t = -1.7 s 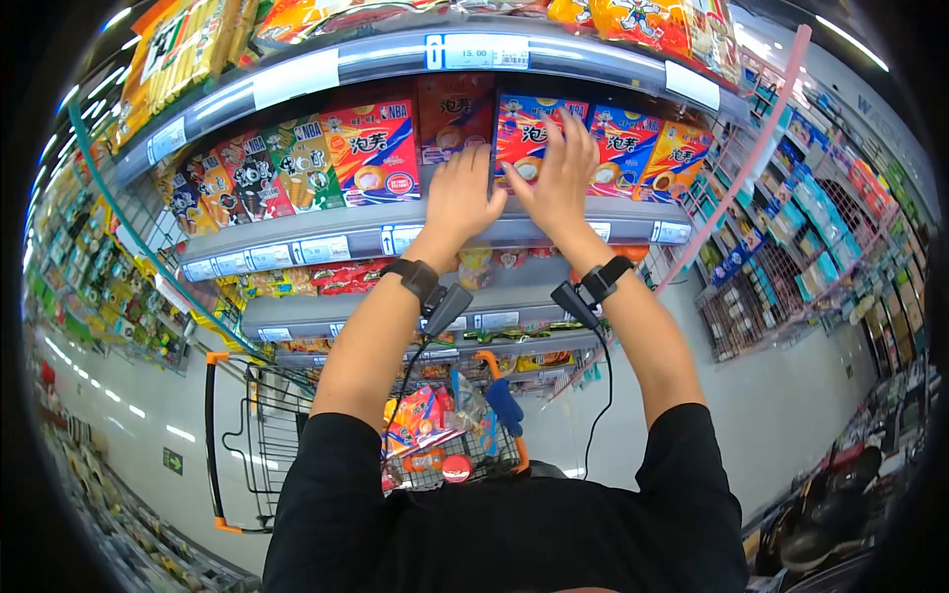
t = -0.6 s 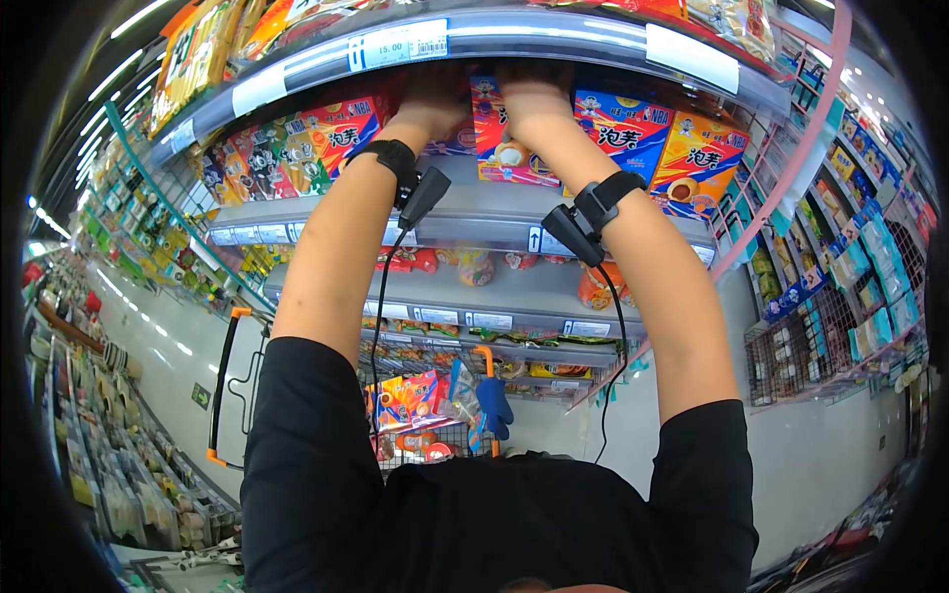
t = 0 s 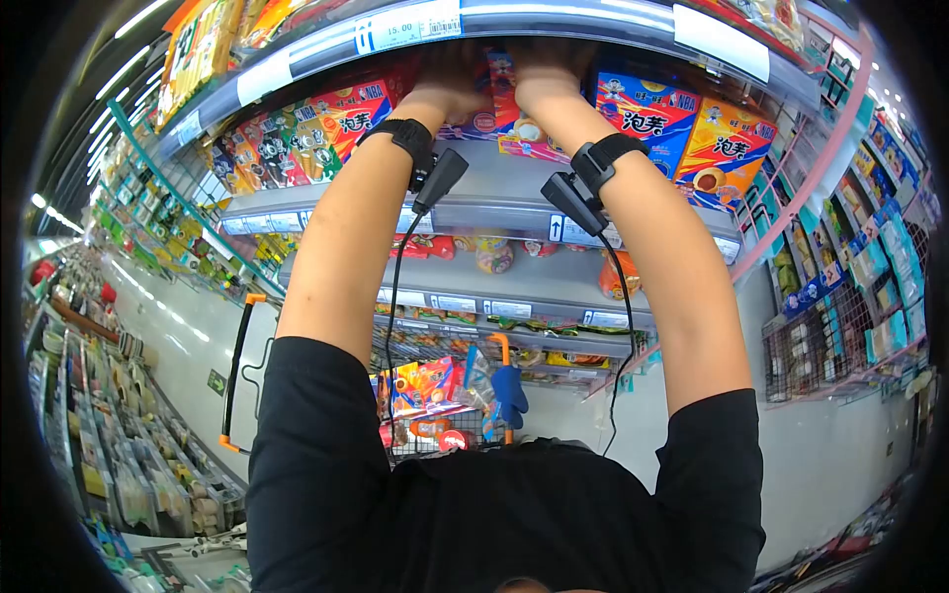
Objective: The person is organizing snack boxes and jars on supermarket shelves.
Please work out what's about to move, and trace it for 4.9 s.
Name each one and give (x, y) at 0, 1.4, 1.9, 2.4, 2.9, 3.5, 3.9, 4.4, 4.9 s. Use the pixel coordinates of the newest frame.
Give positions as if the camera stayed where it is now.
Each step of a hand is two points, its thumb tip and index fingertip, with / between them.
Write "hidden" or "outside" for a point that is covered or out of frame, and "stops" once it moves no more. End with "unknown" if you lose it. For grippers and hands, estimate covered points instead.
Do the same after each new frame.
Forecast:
left hand: (475, 104)/(473, 37) (486, 107)/(485, 59) (509, 396)/(499, 359) (450, 465)/(447, 459) (381, 419)/(378, 413) (398, 403)/(401, 413) (402, 406)/(398, 402) (403, 407)/(397, 412) (402, 393)/(395, 398)
right hand: (522, 55)/(509, 20) (522, 87)/(515, 38) (498, 370)/(481, 354) (447, 440)/(448, 424) (406, 410)/(418, 407) (416, 408)/(430, 399) (419, 414)/(436, 408) (424, 411)/(420, 419) (415, 395)/(413, 400)

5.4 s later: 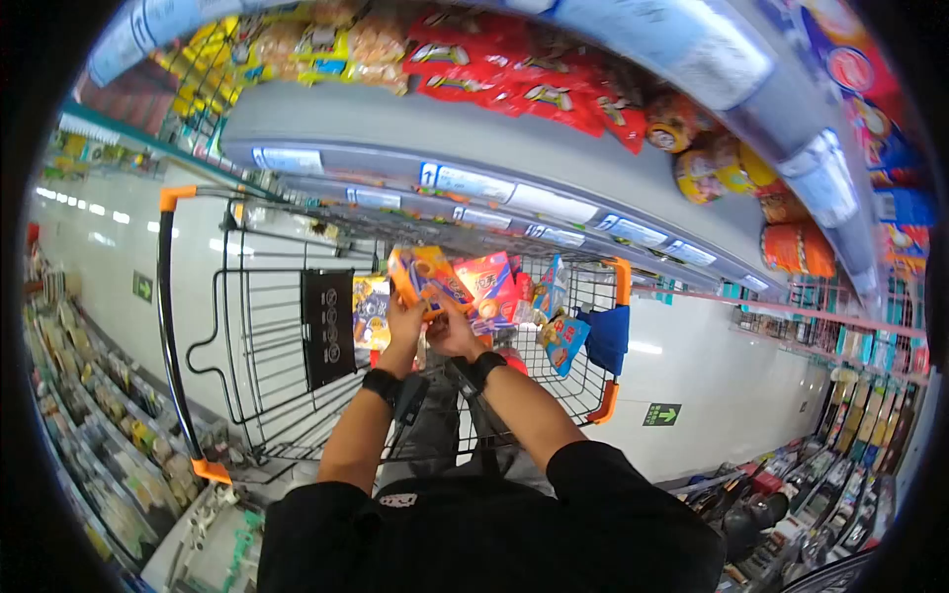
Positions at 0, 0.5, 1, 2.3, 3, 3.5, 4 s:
orange puff snack box: (430, 282) (461, 320) (649, 453) outside (719, 523) (709, 526) (691, 551)
left hand: (422, 296)/(410, 284) (440, 339)/(442, 326) (628, 522)/(634, 490) outside unknown
right hand: (443, 290)/(435, 297) (480, 370)/(468, 371) (669, 504)/(658, 454) (743, 551)/(679, 570) (773, 453)/(743, 481) (762, 459)/(720, 480) (754, 474)/(716, 471)

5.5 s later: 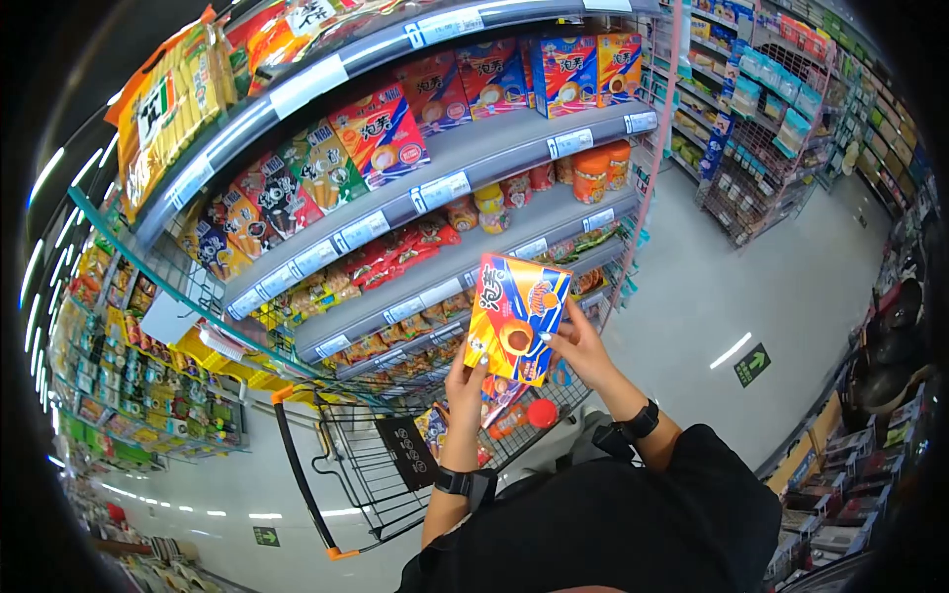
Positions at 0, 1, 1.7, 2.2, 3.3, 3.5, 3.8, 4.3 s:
orange puff snack box: (517, 317) (655, 80) (658, 98) (663, 91) (645, 75) (632, 67) stops
left hand: (484, 359)/(471, 338) (629, 134)/(611, 88) (639, 100)/(619, 82) (699, 151)/(657, 100) (619, 116)/(606, 73) (612, 116)/(600, 76) (617, 117)/(610, 76) (622, 126)/(615, 85)
right hand: (545, 335)/(561, 289) (657, 104)/(669, 89) (678, 110)/(693, 102) (654, 138)/(691, 106) (658, 87)/(668, 62) (655, 86)/(664, 63) (648, 92)/(670, 68) (623, 99)/(651, 69)

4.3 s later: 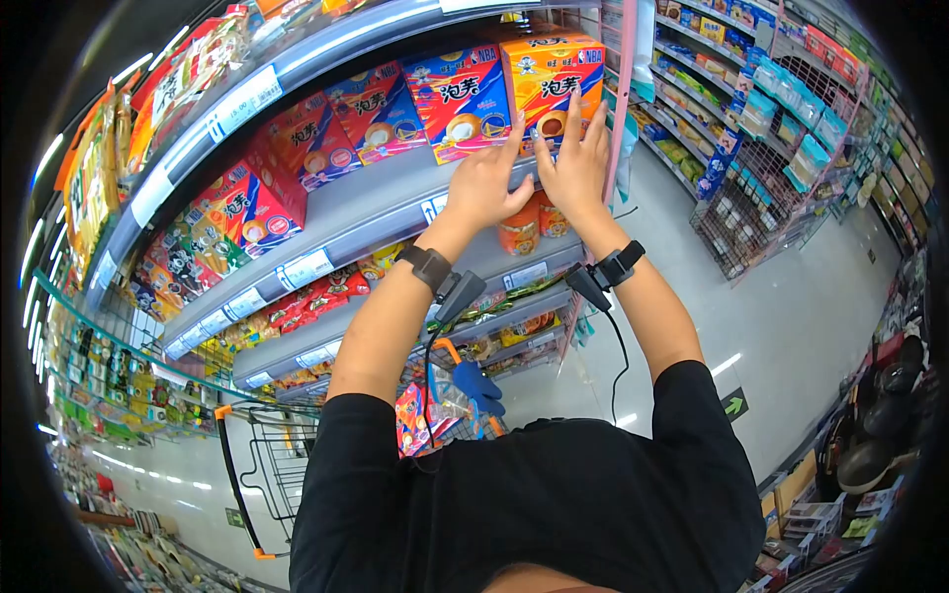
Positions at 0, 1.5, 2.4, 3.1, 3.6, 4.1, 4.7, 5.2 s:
left hand: (528, 181)/(519, 119) (527, 171)/(524, 124) (523, 176)/(523, 126) (518, 192)/(501, 147) (517, 193)/(494, 146) (516, 194)/(497, 151) (520, 190)/(506, 142) (516, 197)/(502, 148)
right hand: (536, 138)/(580, 91) (528, 140)/(575, 96) (526, 139)/(559, 97) (525, 165)/(543, 118) (531, 164)/(532, 122) (532, 166)/(525, 128) (527, 170)/(524, 133) (526, 194)/(535, 155)

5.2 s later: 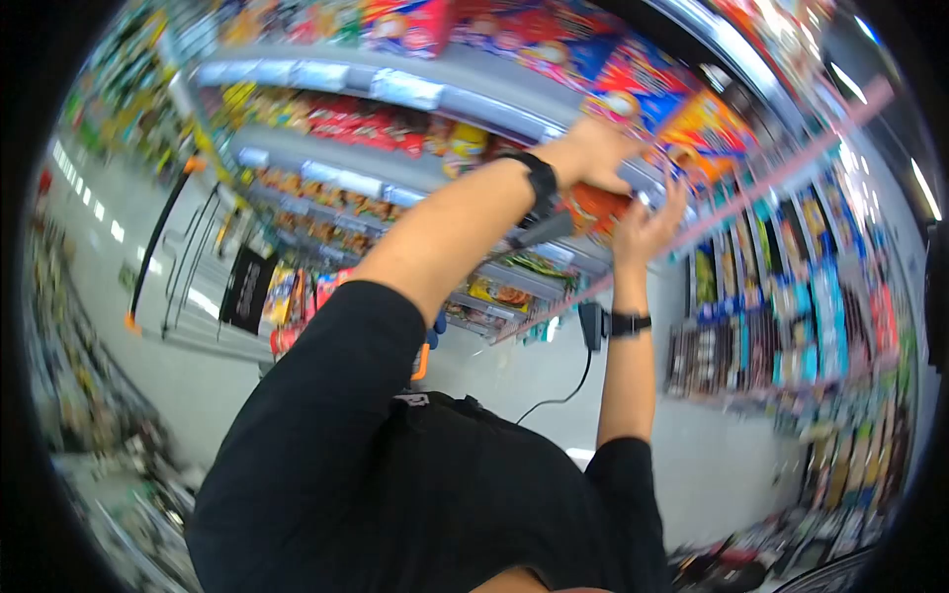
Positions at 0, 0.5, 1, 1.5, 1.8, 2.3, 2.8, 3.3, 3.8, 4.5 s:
yellow and purple wafer roll box: (280, 294) (280, 294) (280, 294) (280, 294) (281, 293) (283, 295) (283, 289) (282, 316) (289, 251) (256, 188)
left hand: (625, 189)/(642, 149) (397, 267)/(404, 226) (295, 342)/(288, 340) (277, 322)/(266, 323) (277, 319)/(267, 315) (277, 327)/(281, 329) (276, 315)/(283, 320) (281, 304)/(289, 317) (260, 235)/(296, 226) (161, 157)/(288, 114)
right hand: (638, 193)/(668, 175) (423, 237)/(422, 222) (338, 310)/(342, 318) (314, 308)/(318, 320) (295, 309)/(301, 321) (281, 302)/(285, 314) (282, 296)/(287, 299) (278, 315)/(286, 309) (289, 295)/(277, 268) (257, 298)/(242, 312)

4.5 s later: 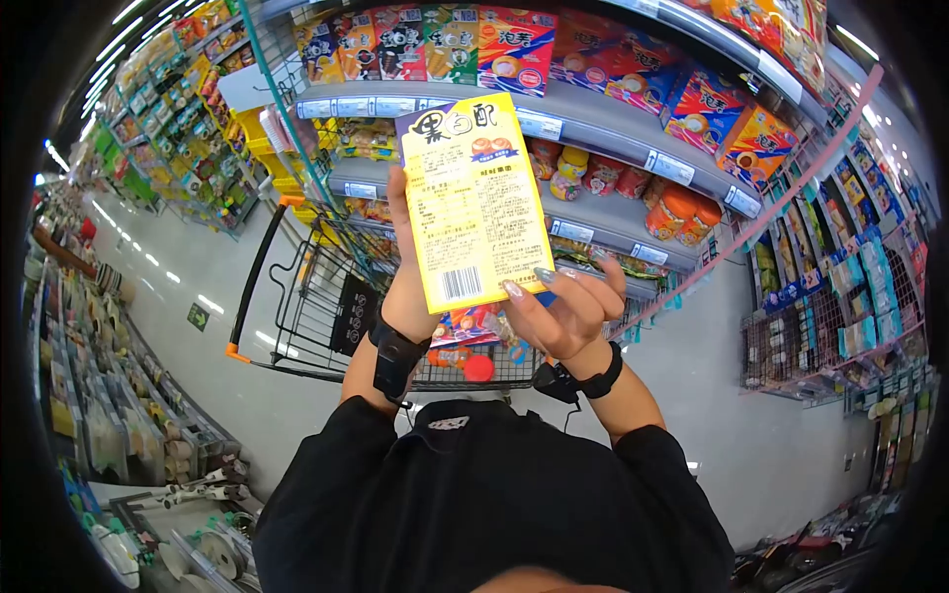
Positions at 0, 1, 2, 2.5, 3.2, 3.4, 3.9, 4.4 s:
yellow and purple wafer roll box: (474, 202) (359, 160) (390, 131) (298, 66) (304, 54) stops
left hand: (389, 164)/(489, 143) (319, 147)/(357, 122) (357, 157)/(334, 112) (327, 79)/(274, 67) (332, 68)/(287, 63) (332, 69)/(289, 63) (333, 70)/(297, 63) (330, 70)/(303, 69)
right hand: (507, 288)/(511, 295) (394, 210)/(388, 188) (391, 167)/(394, 149) (336, 75)/(331, 52) (332, 74)/(338, 66) (334, 76)/(341, 68) stops

